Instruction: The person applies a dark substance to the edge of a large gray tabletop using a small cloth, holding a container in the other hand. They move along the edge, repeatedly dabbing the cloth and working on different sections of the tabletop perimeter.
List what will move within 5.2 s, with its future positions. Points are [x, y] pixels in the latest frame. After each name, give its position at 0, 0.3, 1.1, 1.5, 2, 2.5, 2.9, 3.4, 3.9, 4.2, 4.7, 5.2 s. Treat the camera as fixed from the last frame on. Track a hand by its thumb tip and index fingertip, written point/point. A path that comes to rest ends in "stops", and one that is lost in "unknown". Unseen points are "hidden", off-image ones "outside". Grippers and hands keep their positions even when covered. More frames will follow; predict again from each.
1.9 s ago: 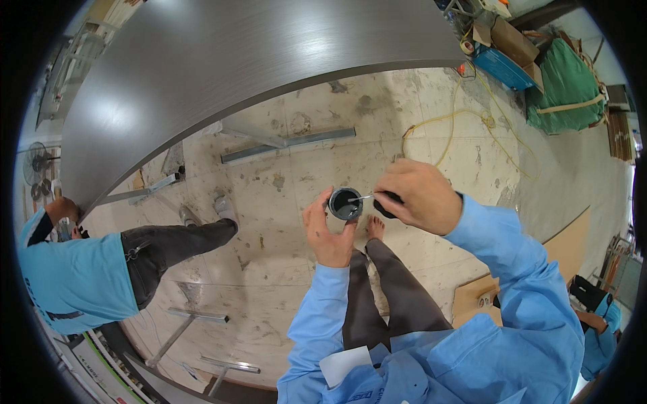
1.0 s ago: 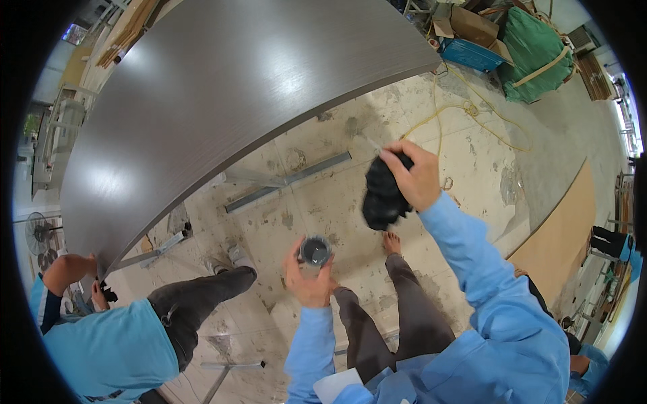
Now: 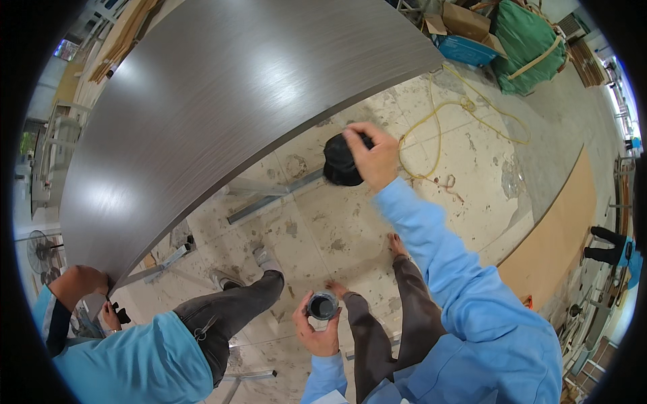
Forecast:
small jar of dark paint: [322, 306] [323, 309] [319, 320] [313, 325] [302, 330] [308, 324] [328, 309] [348, 293] [348, 293] [348, 293] [348, 293] [341, 299]
black cloth: [342, 162] [367, 146] [272, 197] [240, 220] [241, 237] [336, 173] [347, 169] [374, 153] [409, 132] [411, 133] [412, 132] [336, 160]
thin paintbrush: [339, 127] [360, 114] [253, 170] [225, 201] [228, 188] [353, 118] [365, 107] [380, 107] [411, 86] [407, 89] [419, 85] [311, 135]
left hand: [340, 309]/[309, 298] [340, 312]/[310, 300] [335, 322]/[304, 313] [329, 327]/[297, 319] [318, 331]/[287, 325] [325, 326]/[295, 318] [346, 313]/[317, 301] [365, 299]/[337, 282] [365, 298]/[336, 283] [365, 299]/[335, 283] [365, 298]/[336, 283] [359, 303]/[329, 290]
right hand: [348, 129]/[352, 127] [360, 125]/[362, 122] [267, 182]/[268, 178] [236, 203]/[237, 199] [235, 197]/[239, 193] [354, 126]/[355, 126] [367, 119]/[368, 117] [389, 112]/[389, 112] [412, 102]/[414, 100] [415, 103]/[414, 103] [419, 99]/[417, 100] [328, 142]/[328, 141]

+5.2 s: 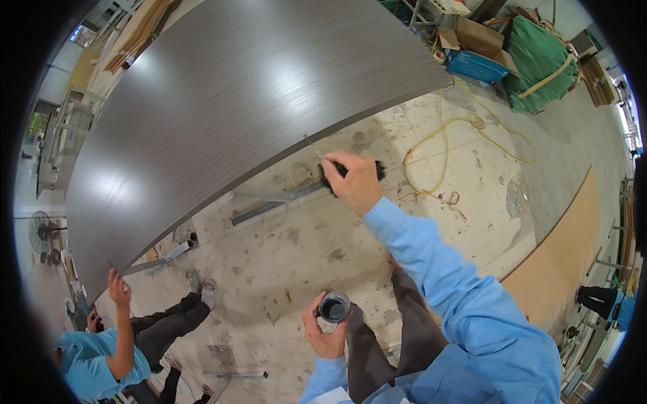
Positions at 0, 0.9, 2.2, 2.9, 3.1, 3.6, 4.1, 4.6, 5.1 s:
small jar of dark paint: [334, 308] [271, 339] [210, 346] [199, 358] [204, 353] [211, 349] stops
black cloth: [338, 174] [221, 238] [153, 246] [187, 309] [227, 244] [242, 230] [239, 236] [227, 238] [238, 239]
thin paintbrush: [314, 148] [207, 210] [127, 237] [191, 227] [219, 222] [239, 198] [235, 197] [216, 207] [242, 195]
left hand: [351, 313]/[323, 298] [286, 341]/[258, 333] [220, 346]/[200, 342] [211, 363]/[191, 351] [216, 360]/[196, 345] [223, 357]/[203, 340] [227, 358]/[206, 341] [225, 357]/[204, 340] [222, 357]/[201, 341]
right hand: [331, 156]/[331, 155] [215, 223]/[219, 217] [133, 242]/[133, 240] [179, 284]/[178, 281] [222, 237]/[230, 230] [243, 209]/[248, 204] [236, 213]/[240, 208] [222, 222]/[225, 215] [239, 210]/[243, 202]

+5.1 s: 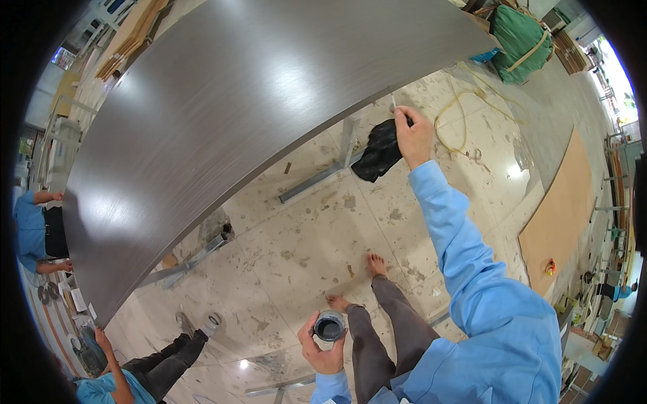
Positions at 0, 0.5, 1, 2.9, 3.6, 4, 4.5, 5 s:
small jar of dark paint: [329, 326] [327, 328] [320, 334] [317, 334] [302, 342] [287, 335] [255, 318] [263, 321]
black cloth: [378, 151] [357, 177] [334, 170] [336, 175] [296, 217] [327, 217] [251, 332] [256, 319]
thin paintbrush: [393, 100] [345, 126] [325, 143] [274, 170] [274, 177] [309, 168] [240, 331] [255, 326]
left hand: [346, 330]/[315, 318] [345, 332]/[314, 320] [337, 336]/[306, 325] [334, 336]/[301, 327] [319, 342]/[287, 335] [304, 335]/[274, 329] [270, 321]/[239, 317] [277, 325]/[246, 320]
right hand: [391, 113]/[389, 110] [354, 136]/[357, 132] [339, 146]/[338, 141] [293, 178]/[292, 173] [279, 181]/[279, 178] [322, 181]/[322, 177] [255, 327]/[245, 325] [270, 327]/[261, 325]

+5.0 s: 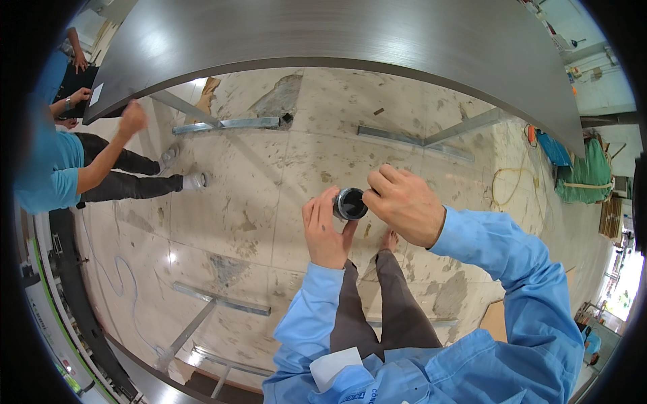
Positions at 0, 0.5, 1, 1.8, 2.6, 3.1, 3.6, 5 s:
small jar of dark paint: [350, 204] [391, 223] [416, 280] [397, 349] [367, 365] [369, 370] [375, 367] [374, 367]
black cloth: [374, 192] [436, 230] [484, 296] [457, 376] [410, 401] [413, 400] [413, 401] [414, 394]
thin paintbrush: [364, 198] [419, 223] [452, 288] [431, 371] [381, 392] [390, 390] [390, 390] [390, 380]
left hand: [355, 219]/[339, 189] [393, 238]/[381, 208] [428, 288]/[404, 271] [409, 352]/[388, 343] [378, 369]/[358, 359] [381, 374]/[363, 365] [384, 370]/[364, 362] [384, 369]/[365, 363]
right hand: [382, 209]/[377, 200] [440, 229]/[441, 224] [473, 283]/[472, 277] [450, 369]/[449, 364] [402, 395]/[403, 389] [405, 393]/[407, 388] [408, 393]/[411, 389] [409, 386]/[409, 380]

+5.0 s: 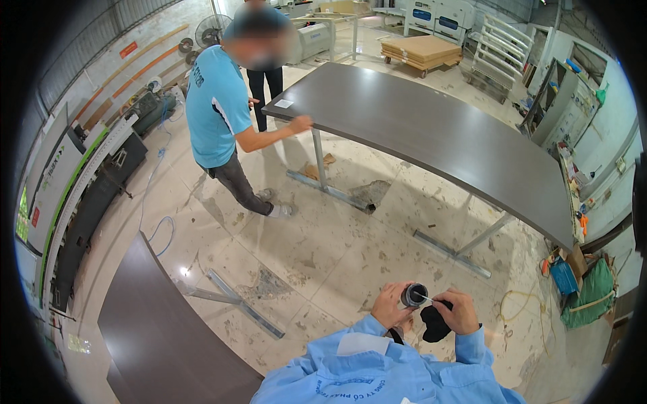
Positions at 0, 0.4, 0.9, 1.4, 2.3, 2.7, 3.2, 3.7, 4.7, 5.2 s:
small jar of dark paint: [413, 296] [413, 294] [412, 295] [403, 284] [365, 201] [316, 193] [274, 188] [264, 174] [372, 208] [376, 217]
black cloth: [436, 322] [435, 321] [434, 321] [440, 294] [407, 167] [342, 139] [288, 113] [272, 180] [468, 215] [478, 221]
thin paintbrush: [425, 297] [424, 295] [424, 296] [419, 223] [406, 151] [337, 129] [267, 111] [263, 170] [483, 206] [497, 213]
left hand: [417, 307]/[413, 281] [416, 305]/[412, 279] [415, 306]/[412, 281] [407, 296]/[403, 272] [375, 207]/[358, 192] [325, 195]/[309, 187] [282, 190]/[268, 185] [273, 179]/[259, 169] [374, 221]/[375, 200] [377, 230]/[380, 210]
right hand: [435, 305]/[436, 301] [435, 303]/[435, 299] [434, 304]/[435, 301] [457, 274]/[457, 272] [409, 156]/[410, 155] [340, 129]/[341, 129] [271, 114]/[270, 113] [267, 170]/[267, 171] [480, 211]/[481, 212] [494, 216]/[494, 217]

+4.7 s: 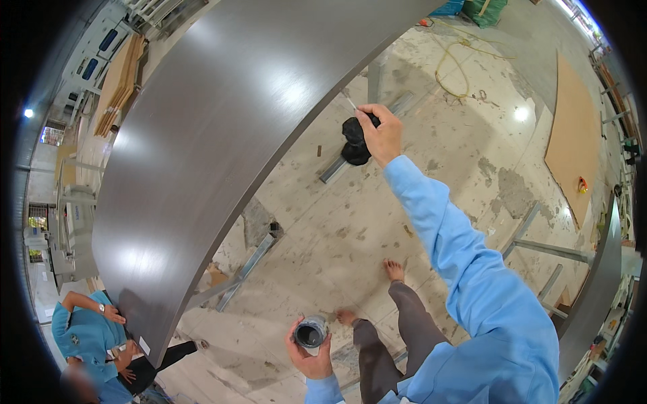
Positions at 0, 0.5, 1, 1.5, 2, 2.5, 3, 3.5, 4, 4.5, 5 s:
small jar of dark paint: [310, 333] [326, 332] [333, 327] [336, 328] [334, 331] [330, 337] [317, 347] [311, 356] [301, 366] [293, 371] [294, 372]
black cloth: [356, 139] [369, 116] [370, 116] [362, 127] [394, 111] [326, 171] [307, 202] [296, 219] [259, 254] [234, 172] [260, 249]
thin paintbrush: [351, 102] [370, 75] [360, 82] [355, 88] [335, 106] [326, 121] [296, 154] [256, 207] [224, 254] [230, 233] [240, 205]
left hand: [332, 334]/[296, 323] [346, 333]/[313, 321] [353, 330]/[319, 316] [356, 329]/[322, 318] [355, 333]/[321, 323] [350, 337]/[315, 329] [337, 347]/[303, 339] [329, 357]/[297, 350] [318, 365]/[288, 359] [309, 369]/[279, 364] [312, 370]/[282, 365]
right hand: [359, 112]/[361, 110] [374, 84]/[374, 84] [371, 84]/[372, 82] [361, 99]/[361, 96] [352, 107]/[352, 104] [326, 135]/[324, 131] [297, 172]/[298, 169] [268, 211]/[268, 207] [239, 253]/[238, 251] [232, 155]/[227, 150] [248, 222]/[252, 218]

